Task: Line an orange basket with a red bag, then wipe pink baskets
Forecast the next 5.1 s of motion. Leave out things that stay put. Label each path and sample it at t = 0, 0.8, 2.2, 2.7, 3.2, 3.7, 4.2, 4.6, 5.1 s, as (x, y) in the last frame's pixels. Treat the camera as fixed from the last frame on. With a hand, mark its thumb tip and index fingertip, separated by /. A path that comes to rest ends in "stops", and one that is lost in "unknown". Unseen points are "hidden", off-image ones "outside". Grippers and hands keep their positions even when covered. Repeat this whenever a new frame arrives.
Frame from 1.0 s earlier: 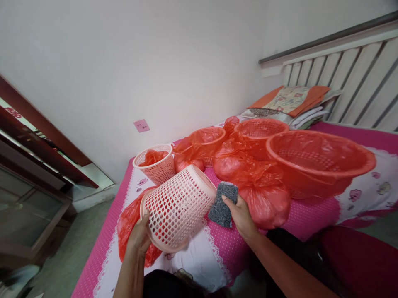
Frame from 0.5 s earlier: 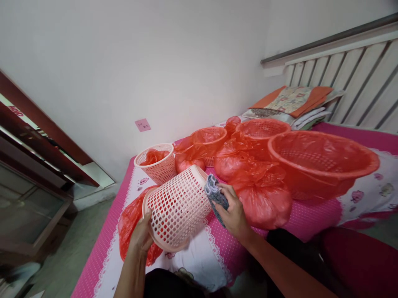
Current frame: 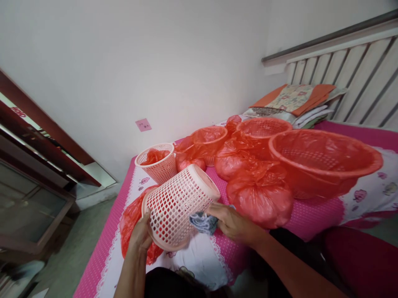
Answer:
gray folded cleaning cloth: (204, 222) (225, 178) (199, 201) (214, 215) (232, 174) (197, 185) (215, 190) (223, 200) (218, 198)
right hand: (218, 220)/(204, 221) (226, 176)/(223, 172) (211, 205)/(194, 206) (223, 219)/(214, 231) (238, 179)/(230, 170) (205, 189)/(194, 181) (215, 185)/(211, 184) (221, 190)/(218, 189) (213, 188)/(211, 186)

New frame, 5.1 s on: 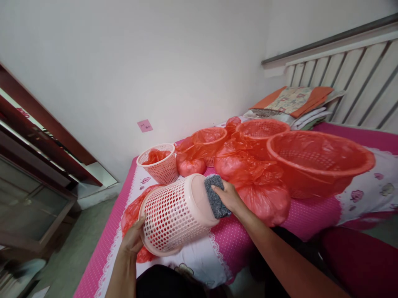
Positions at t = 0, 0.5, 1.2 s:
gray folded cleaning cloth: (217, 196) (206, 197) (215, 217)
right hand: (213, 186)/(211, 184) (201, 191)/(197, 186) (226, 221)/(219, 227)

